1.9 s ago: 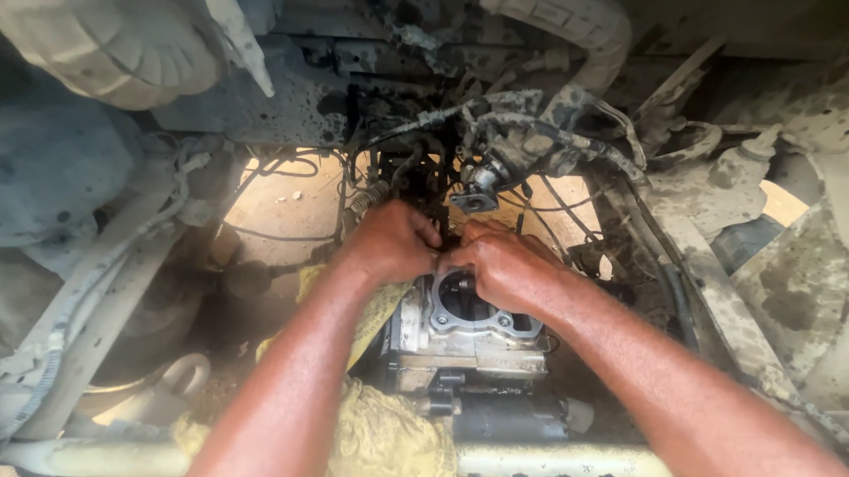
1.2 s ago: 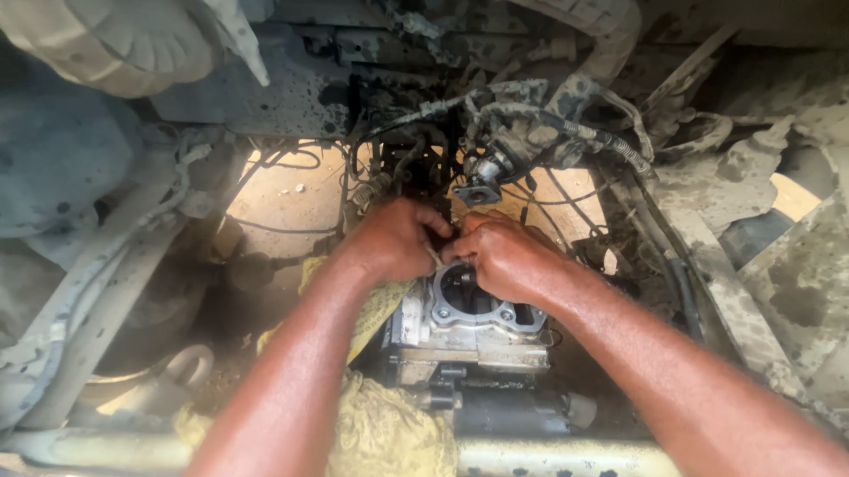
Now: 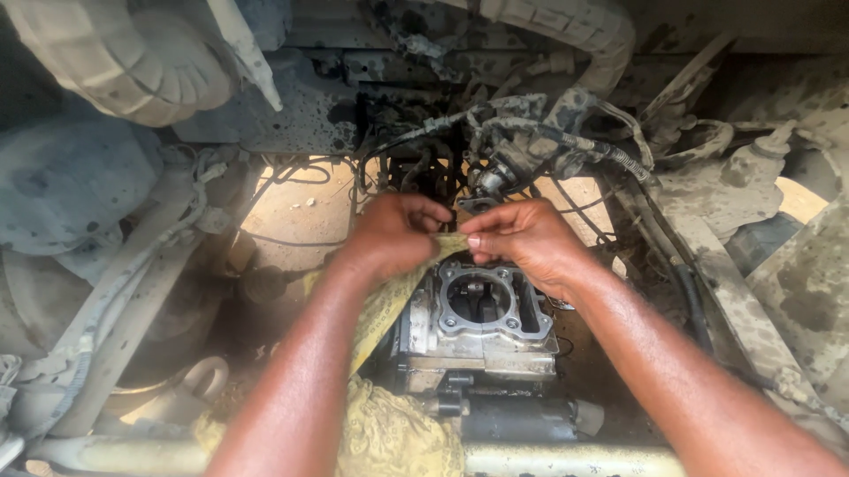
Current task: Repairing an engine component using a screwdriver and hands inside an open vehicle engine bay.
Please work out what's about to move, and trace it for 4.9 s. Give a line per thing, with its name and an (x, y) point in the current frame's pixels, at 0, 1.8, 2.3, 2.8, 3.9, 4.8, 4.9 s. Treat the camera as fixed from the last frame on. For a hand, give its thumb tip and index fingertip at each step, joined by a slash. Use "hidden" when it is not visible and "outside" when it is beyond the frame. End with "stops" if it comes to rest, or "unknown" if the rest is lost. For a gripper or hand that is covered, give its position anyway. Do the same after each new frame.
yellow patterned rag: (369, 395) (375, 412) (380, 405) (386, 392) (377, 405) stops
green-handled screwdriver: hidden hidden hidden hidden (502, 204) (487, 196) (485, 197)
left hand: (431, 259)/(446, 221) (454, 237)/(450, 230) (454, 240)/(449, 232) (449, 259)/(451, 253) (424, 292)/(456, 270) (430, 282)/(454, 269) (430, 285)/(455, 264)

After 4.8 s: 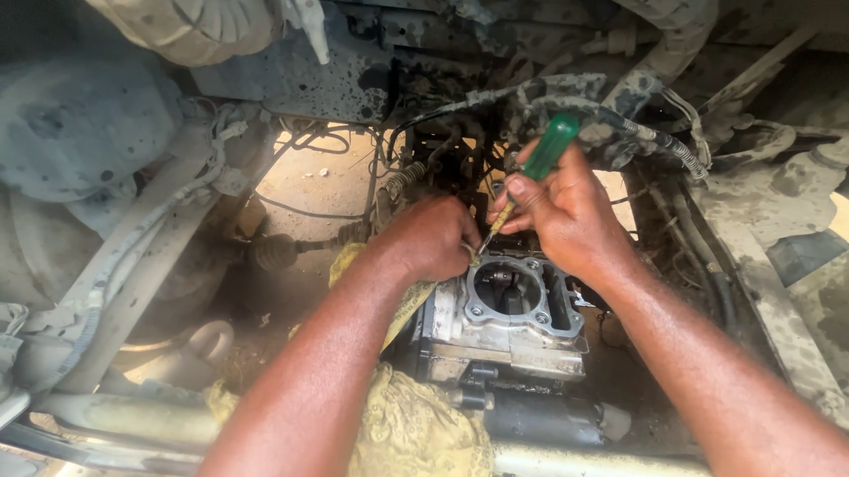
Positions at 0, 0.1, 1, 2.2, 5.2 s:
yellow patterned rag: (391, 384) (392, 384) (389, 383) (408, 397) (330, 386)
green-handled screwdriver: (528, 179) (525, 180) (519, 193) (521, 197) (374, 454)
left hand: (453, 263)/(479, 252) (453, 267)/(481, 248) (439, 228)/(458, 204) (501, 248)/(498, 238) (168, 446)/(198, 414)
right hand: (517, 180)/(520, 155) (513, 183)/(515, 159) (506, 192)/(508, 176) (499, 208)/(506, 195) outside/(408, 474)

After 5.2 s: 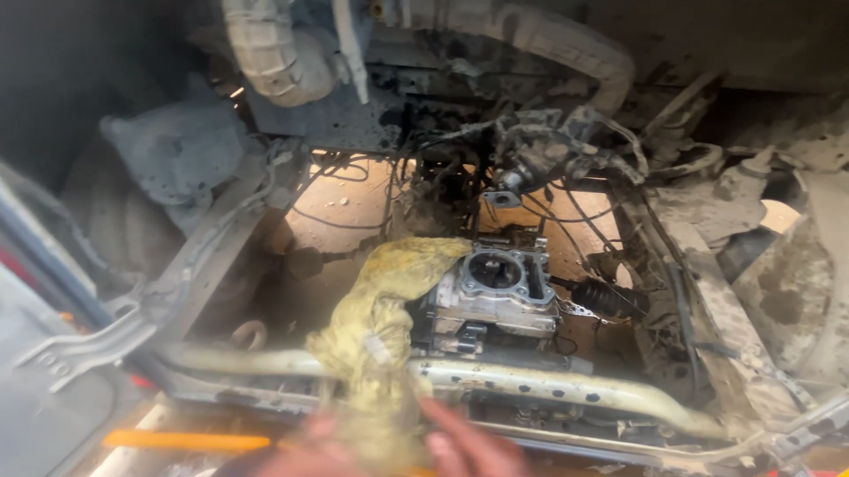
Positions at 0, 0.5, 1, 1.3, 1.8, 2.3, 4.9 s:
yellow patterned rag: (374, 325) (362, 330) (397, 331) (362, 323) (363, 322) (363, 330) (420, 335)
green-handled screwdriver: (405, 384) (374, 391) (341, 398) (377, 472) (399, 357) (394, 404) hidden
left hand: (268, 346)/(282, 335) (274, 366)/(292, 351) (377, 383)/(381, 355) (292, 345)/(323, 333) (343, 395)/(350, 373) (306, 430)/(270, 336) (483, 262)/(490, 232)
right hand: (436, 436)/(431, 403) (430, 418)/(426, 389) (392, 464)/(385, 444) (428, 442)/(426, 419) (373, 461)/(358, 411) (392, 444)/(391, 387) unknown

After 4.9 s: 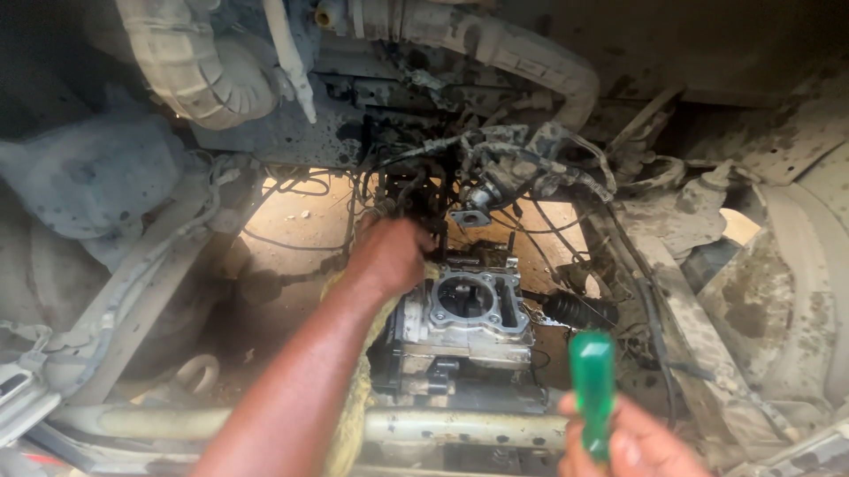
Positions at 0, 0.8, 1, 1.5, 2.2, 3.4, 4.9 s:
yellow patterned rag: (361, 371) (345, 381) (339, 393) (339, 411) (346, 408) (321, 334) (310, 341)
green-handled screwdriver: hidden (491, 252) (511, 253) (485, 270) (483, 271) (511, 228) (482, 251)
left hand: (426, 283)/(432, 249) (409, 276)/(418, 258) (395, 297)/(413, 261) (436, 295)/(440, 285) (430, 293)/(431, 286) (422, 312)/(431, 316) (416, 314)/(444, 269)

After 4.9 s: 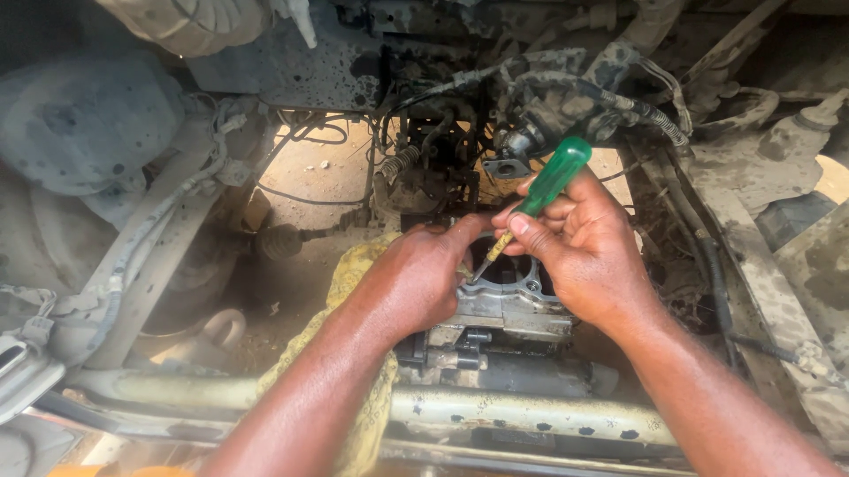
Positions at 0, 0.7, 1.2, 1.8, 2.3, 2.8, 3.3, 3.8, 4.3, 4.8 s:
yellow patterned rag: (334, 302) (337, 301) (333, 305) (335, 304) (368, 363) (367, 362) (339, 369) (327, 373) (320, 358) (335, 332)
green-handled screwdriver: (531, 207) (507, 210) (567, 176) (592, 169) (620, 164) (532, 229) (425, 173) (357, 162) (397, 140) (378, 247)
left hand: (450, 276)/(484, 226) (455, 276)/(492, 191) (453, 277)/(490, 230) (452, 285)/(462, 289) (428, 246)/(453, 233) (438, 253)/(455, 232) (376, 232)/(379, 205) (307, 225)/(319, 214) (328, 204)/(327, 188) (293, 142)/(303, 139)
right hand: (517, 221)/(524, 184) (497, 232)/(497, 201) (549, 188)/(561, 155) (572, 176)/(590, 142) (582, 184)/(586, 174) (492, 240)/(482, 241) (390, 185)/(407, 208) (334, 178)/(365, 209) (360, 160)/(377, 184) (349, 276)/(375, 280)

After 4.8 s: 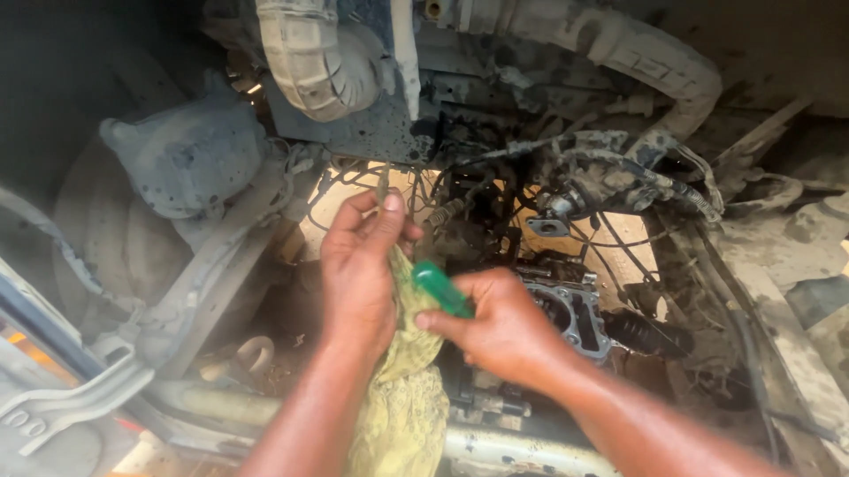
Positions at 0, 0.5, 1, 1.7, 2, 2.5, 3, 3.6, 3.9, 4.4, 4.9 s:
yellow patterned rag: (409, 371) (393, 366) (429, 386) (450, 396) (440, 391) (452, 399) (443, 393) (435, 399) (442, 399) (433, 409) (434, 412)
green-handled screwdriver: (448, 297) (515, 251) (560, 258) (617, 289) (596, 300) (617, 276) (606, 276) (623, 255) (620, 257) (616, 256) (612, 257)
left hand: (397, 202)/(400, 200) (366, 228)/(342, 219) (539, 308)/(513, 230) (537, 298)/(532, 289) (545, 321)/(550, 287) (549, 309)/(548, 271) (512, 297)/(530, 286) (506, 322)/(501, 324) (510, 330)/(508, 329) (507, 340)/(508, 343) (496, 326)/(543, 312)
right hand: (422, 321)/(442, 326) (470, 278)/(477, 279) (521, 268)/(521, 268) (556, 289)/(551, 279) (554, 289)/(554, 290) (567, 254)/(567, 288) (564, 253)/(573, 300) (582, 239)/(580, 277) (581, 241)/(577, 278) (577, 245)/(574, 279) (574, 248)/(570, 277)

